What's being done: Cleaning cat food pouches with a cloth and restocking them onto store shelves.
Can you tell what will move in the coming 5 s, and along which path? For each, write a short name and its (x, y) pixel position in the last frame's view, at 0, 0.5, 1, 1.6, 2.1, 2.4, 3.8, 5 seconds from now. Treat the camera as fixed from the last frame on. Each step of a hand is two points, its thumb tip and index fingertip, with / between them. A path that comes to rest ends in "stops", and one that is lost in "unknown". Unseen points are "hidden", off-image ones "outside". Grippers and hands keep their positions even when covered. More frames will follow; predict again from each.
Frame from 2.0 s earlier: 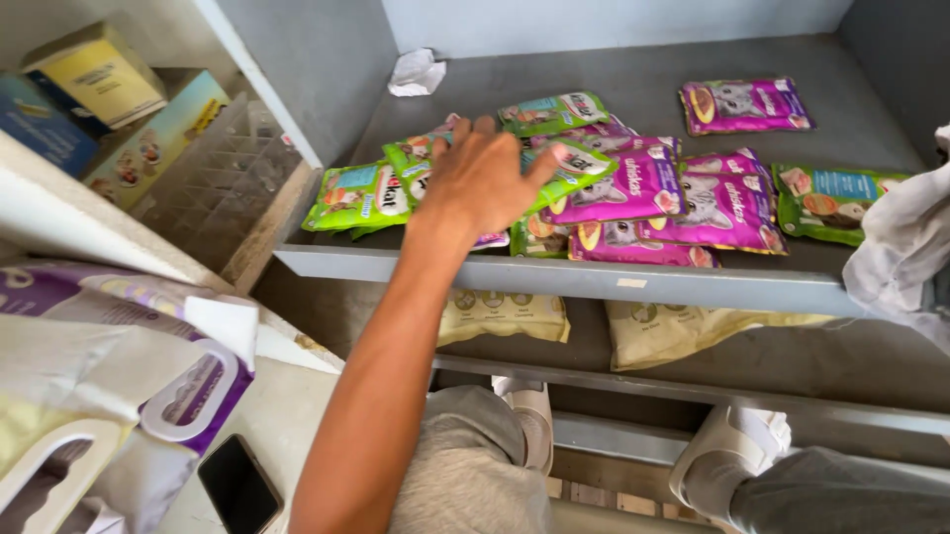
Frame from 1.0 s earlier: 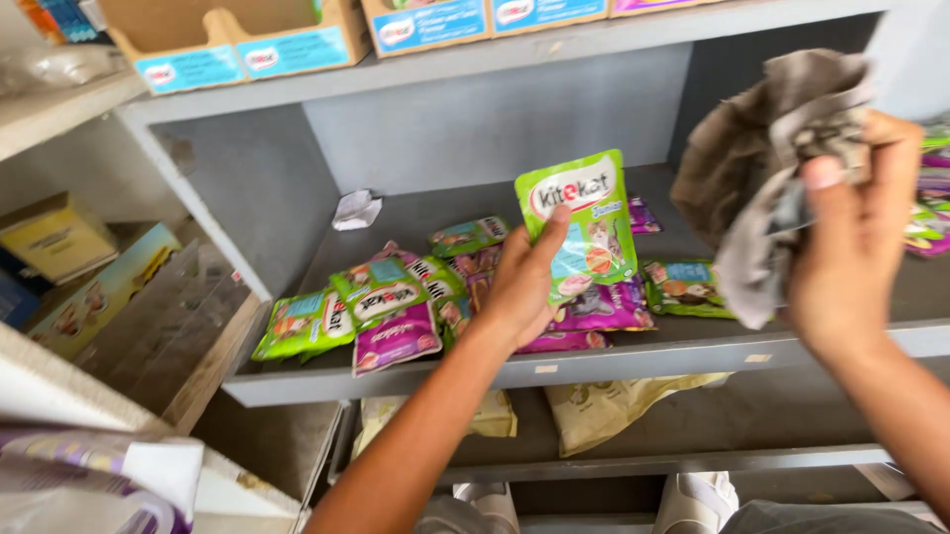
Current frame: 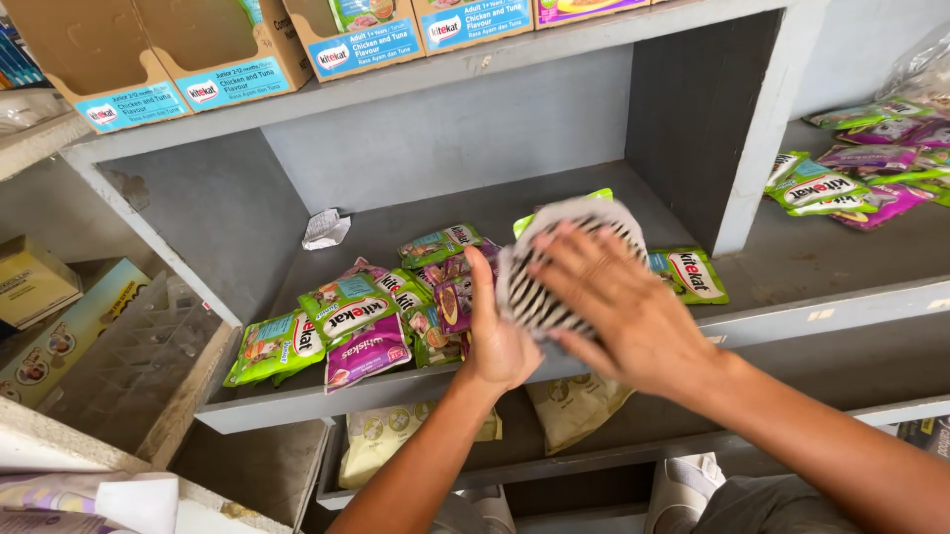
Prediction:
green Kitekat Junior cat food pouch: (564, 211) (548, 212) (539, 288) (538, 261) (573, 216) (571, 216) (530, 248) (567, 216)
grey and black striped cloth: (567, 267) (568, 264) (585, 259) (590, 262) (569, 284) (566, 285) (594, 255) (565, 275)
right hand: (553, 328)/(542, 255) (551, 325)/(544, 253) (562, 308)/(555, 241) (570, 304)/(562, 241) (541, 344)/(521, 275) (543, 334)/(530, 263) (567, 317)/(559, 249) (553, 329)/(539, 259)

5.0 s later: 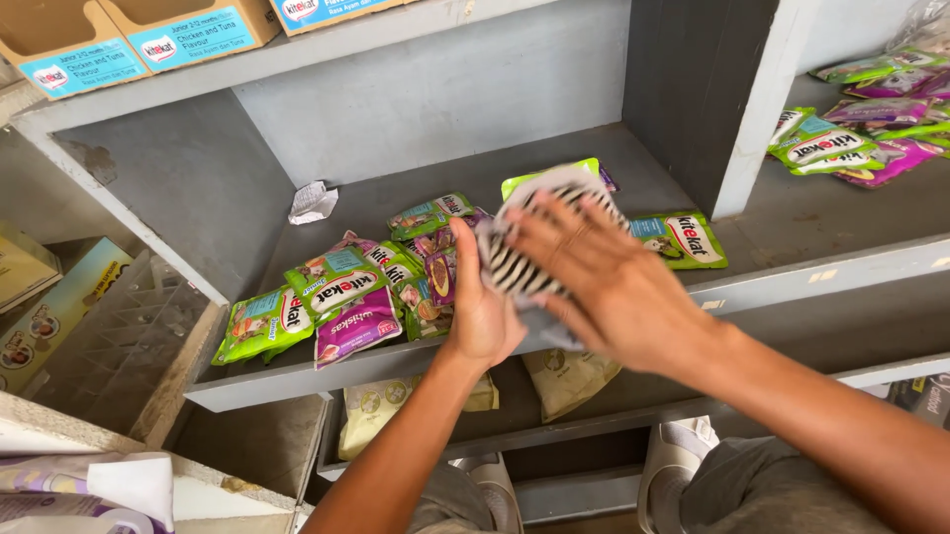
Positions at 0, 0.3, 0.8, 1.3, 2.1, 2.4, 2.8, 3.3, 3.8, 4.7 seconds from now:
green Kitekat Junior cat food pouch: (549, 178) (521, 190) (528, 196) (503, 194) (526, 189) (528, 192) (503, 196) (496, 194) (503, 200) (519, 214)
grey and black striped cloth: (546, 240) (550, 233) (551, 261) (549, 233) (547, 247) (540, 256) (558, 246) (539, 264) (543, 265) (580, 226)
left hand: (453, 234)/(543, 208) (458, 233)/(555, 208) (422, 227)/(520, 205) (413, 223)/(512, 188) (432, 230)/(528, 212) (433, 231)/(531, 210) (419, 226)/(512, 193) (424, 230)/(505, 206) (441, 227)/(507, 204) (459, 224)/(547, 208)
right hand: (535, 297)/(519, 224) (542, 291)/(525, 216) (538, 322)/(512, 262) (538, 300)/(524, 228) (539, 300)/(521, 225) (538, 306)/(516, 235) (545, 310)/(520, 243) (540, 321)/(507, 252) (542, 323)/(515, 253) (568, 292)/(549, 221)

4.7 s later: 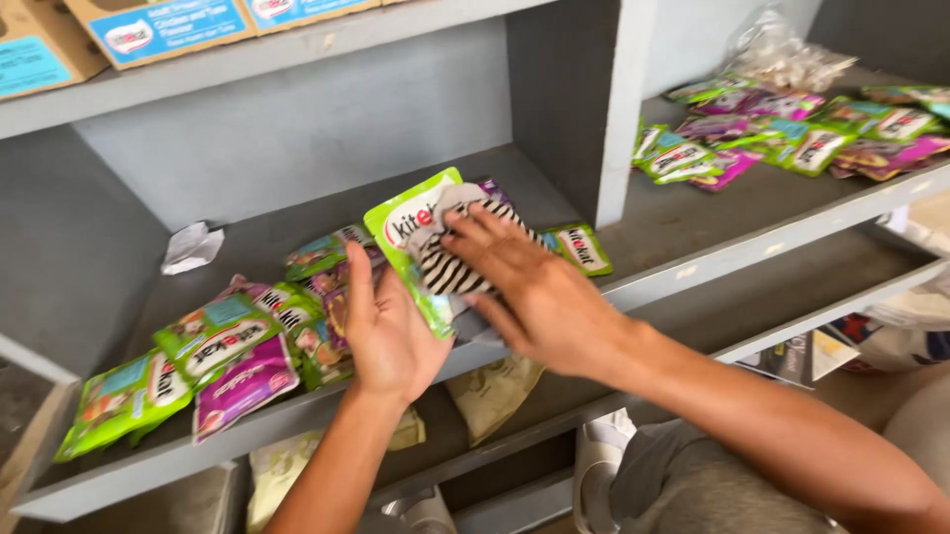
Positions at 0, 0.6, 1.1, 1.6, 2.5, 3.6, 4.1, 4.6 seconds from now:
green Kitekat Junior cat food pouch: (411, 237) (418, 217) (430, 210) (424, 210) (403, 217) (423, 217) (404, 221) (403, 217)
grey and black striped cloth: (472, 245) (461, 252) (468, 277) (468, 253) (453, 283) (474, 282) (466, 260) (461, 295)
left hand: (347, 254)/(439, 229) (327, 250)/(447, 222) (342, 246)/(445, 228) (344, 247)/(452, 215) (359, 245)/(411, 212) (362, 249)/(449, 221) (383, 244)/(429, 218) (377, 244)/(422, 226)
right hand: (469, 312)/(441, 243) (467, 317)/(437, 259) (472, 338)/(434, 278) (478, 316)/(445, 252) (469, 338)/(431, 280) (457, 343)/(437, 282) (470, 322)/(440, 257) (464, 356)/(421, 300)

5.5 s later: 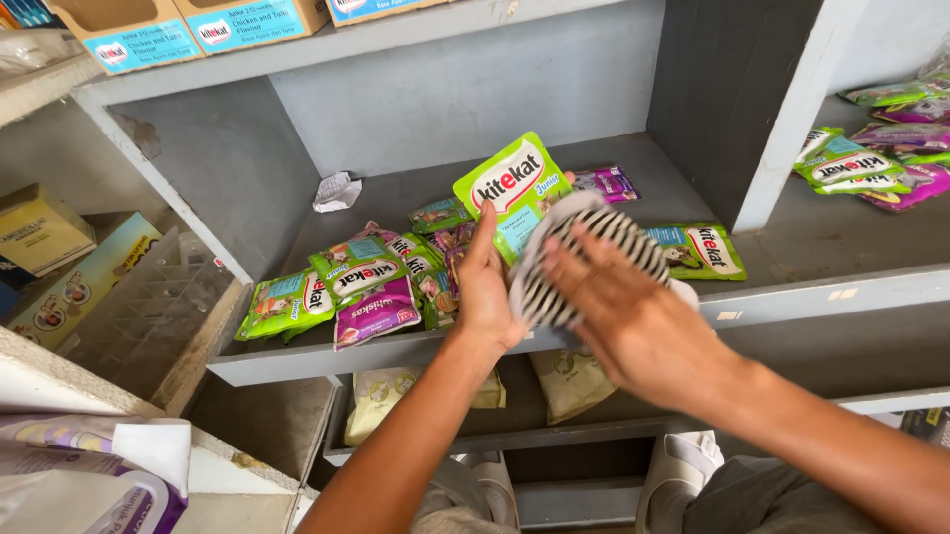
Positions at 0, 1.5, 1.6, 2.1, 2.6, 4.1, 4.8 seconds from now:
grey and black striped cloth: (588, 261) (590, 252) (568, 277) (593, 245) (569, 277) (573, 261) (583, 243)
left hand: (486, 209)/(536, 190) (456, 202)/(524, 164) (456, 201)/(532, 168) (463, 200)/(529, 165) (462, 201)/(536, 169) (463, 204)/(523, 165) (436, 211)/(535, 191)
right hand: (580, 327)/(549, 261) (581, 310)/(556, 245) (571, 330)/(540, 268) (589, 302)/(564, 238) (570, 328)/(537, 262) (588, 309)/(550, 251) (592, 303)/(564, 238)

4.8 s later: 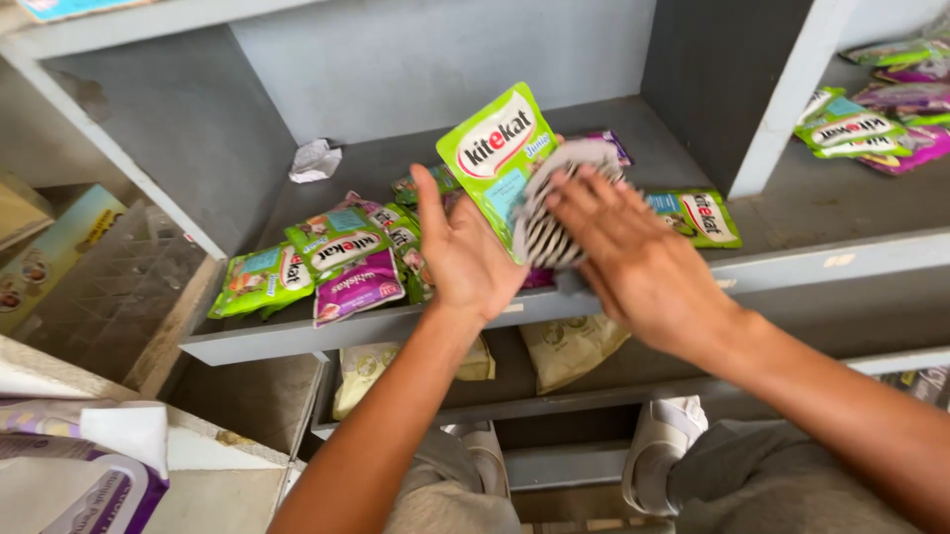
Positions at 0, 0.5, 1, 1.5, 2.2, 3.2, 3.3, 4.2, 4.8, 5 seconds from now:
green Kitekat Junior cat food pouch: (506, 163) (514, 154) (519, 150) (520, 152) (484, 165) (514, 179) (537, 141) (533, 151) (530, 145) (518, 153)
grey and black striped cloth: (573, 205) (567, 228) (562, 206) (560, 239) (557, 237) (590, 173) (570, 208) (556, 223) (567, 202) (568, 191)
left hand: (415, 173)/(522, 150) (421, 182)/(528, 160) (429, 185)/(538, 163) (425, 182)/(531, 164) (390, 178)/(495, 123) (433, 179)/(543, 165) (447, 181)/(551, 169) (431, 189)/(531, 172) (431, 184)/(547, 165) (440, 182)/(559, 154)
right hand: (583, 269)/(553, 200) (567, 288)/(533, 221) (566, 272)/(538, 203) (554, 296)/(524, 225) (565, 293)/(526, 227) (592, 251)/(558, 177) (561, 271)/(524, 205) (553, 282)/(529, 213) (549, 267)/(535, 189) (557, 243)/(545, 166)

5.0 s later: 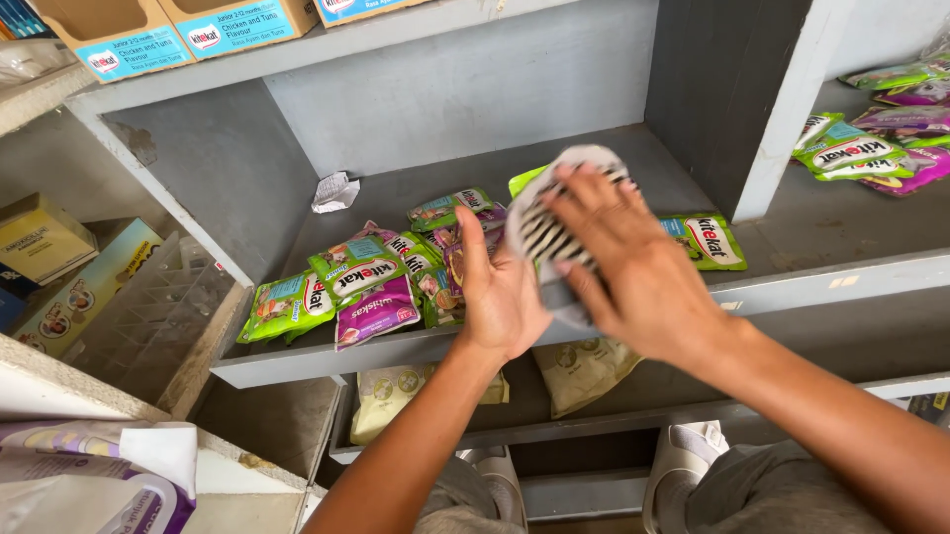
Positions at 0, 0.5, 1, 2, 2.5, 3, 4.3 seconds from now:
green Kitekat Junior cat food pouch: (525, 187) (537, 168) (553, 219) (536, 242) (568, 178) (525, 207) (555, 184)
grey and black striped cloth: (573, 223) (569, 249) (640, 225) (580, 222) (557, 253) (582, 227) (566, 256)
left hand: (453, 215)/(565, 188) (442, 204)/(543, 139) (525, 207)/(529, 185) (474, 221)/(576, 191) (470, 226)/(550, 210) (473, 224)/(566, 200) (461, 217)/(568, 203)
right hand: (564, 271)/(550, 200) (535, 301)/(559, 188) (606, 241)/(618, 224) (565, 269)/(565, 194) (547, 311)/(530, 235) (561, 284)/(557, 206) (566, 304)/(547, 230)

